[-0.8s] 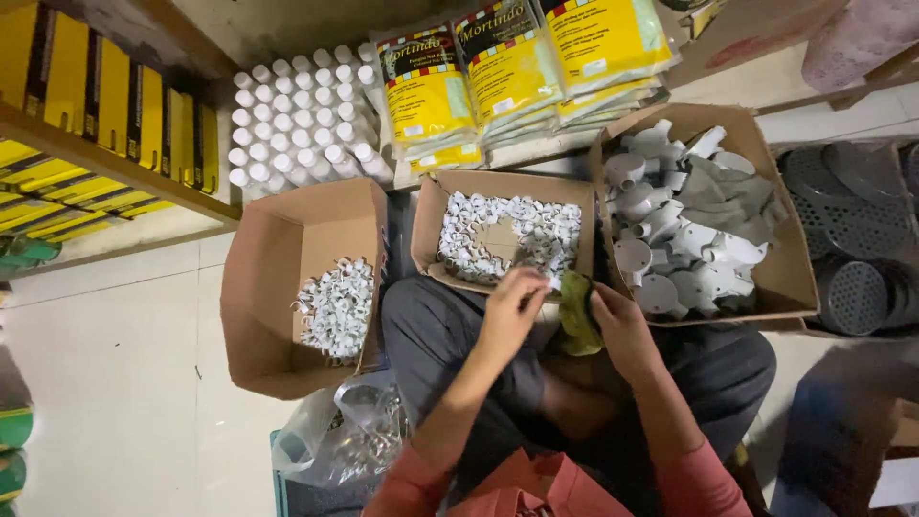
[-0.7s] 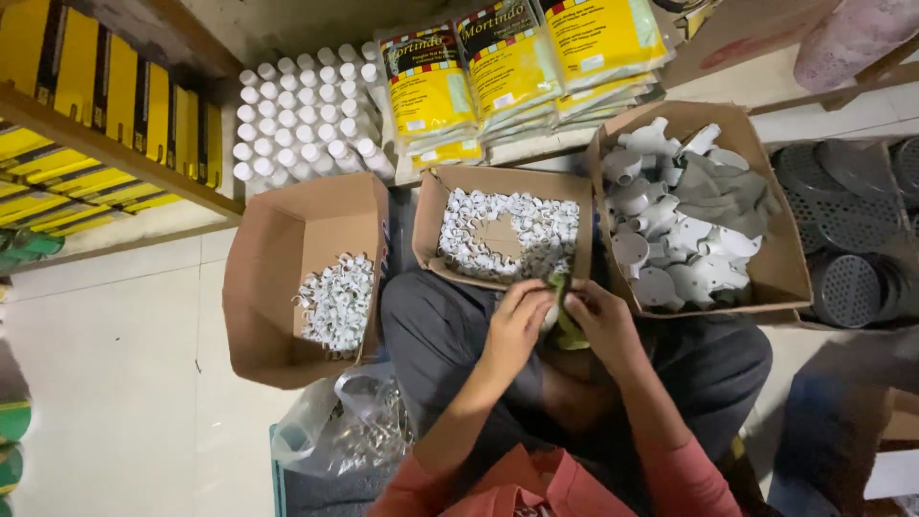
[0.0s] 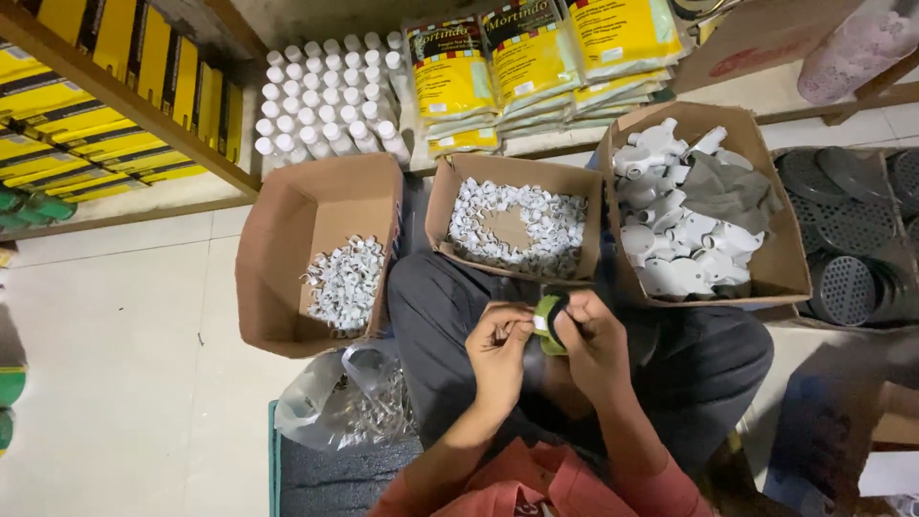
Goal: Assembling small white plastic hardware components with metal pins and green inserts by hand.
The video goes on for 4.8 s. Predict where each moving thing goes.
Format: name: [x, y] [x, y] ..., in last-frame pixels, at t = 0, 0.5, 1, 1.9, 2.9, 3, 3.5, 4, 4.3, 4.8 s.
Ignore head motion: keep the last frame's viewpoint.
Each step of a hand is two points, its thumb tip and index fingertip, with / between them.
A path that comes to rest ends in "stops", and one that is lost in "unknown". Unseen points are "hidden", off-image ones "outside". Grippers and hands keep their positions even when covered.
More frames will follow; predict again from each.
green and black cloth: [550, 320] [517, 315] [532, 321] [600, 327] [572, 284] [559, 283] [556, 298] [556, 327] [552, 297] [547, 302]
small white plastic clip: [540, 323] [509, 319] [374, 281] hidden hidden hidden hidden hidden hidden hidden
small white plastic clip: hidden hidden hidden hidden [513, 230] [531, 244] [553, 291] [549, 299] [539, 296] [533, 290]
left hand: [530, 316]/[532, 316] [498, 301]/[505, 309] [360, 282]/[362, 281] [509, 247]/[509, 248] [506, 226]/[508, 225] [524, 242]/[524, 241] [540, 285]/[544, 287] [550, 305]/[544, 299] [522, 286]/[526, 289] [514, 287]/[516, 296]
right hand: [565, 312]/[559, 315] [516, 319]/[514, 314] [516, 326]/[507, 304] [597, 317]/[594, 291] [581, 278]/[578, 253] [570, 266]/[561, 248] [576, 289]/[568, 286] [558, 296]/[561, 302] [564, 297]/[561, 303] [553, 306]/[558, 304]

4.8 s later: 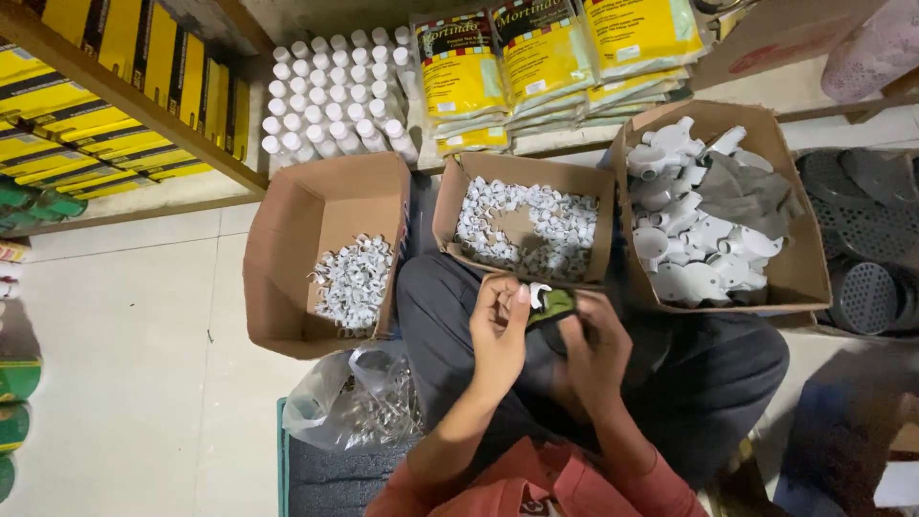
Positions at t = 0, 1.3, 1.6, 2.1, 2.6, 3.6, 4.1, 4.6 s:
green and black cloth: [553, 304] [502, 303] [522, 289] [598, 285] [593, 288] [575, 333] [579, 373] [562, 365]
small white plastic clip: [538, 294] [386, 301] hidden hidden hidden hidden hidden hidden
small white plastic clip: hidden hidden hidden hidden hidden hidden [574, 326] [563, 368]
left hand: [520, 291]/[521, 300] [373, 301]/[378, 303] [342, 304]/[335, 303] [468, 235]/[470, 229] [480, 232]/[486, 234] [564, 296]/[585, 289] [576, 344]/[566, 325] [538, 357]/[558, 366]
right hand: [559, 308]/[565, 307] [528, 300]/[525, 277] [543, 267]/[535, 278] [630, 270]/[626, 268] [617, 275]/[607, 269] [577, 294]/[579, 293] [588, 338]/[585, 336] [577, 346]/[573, 322]

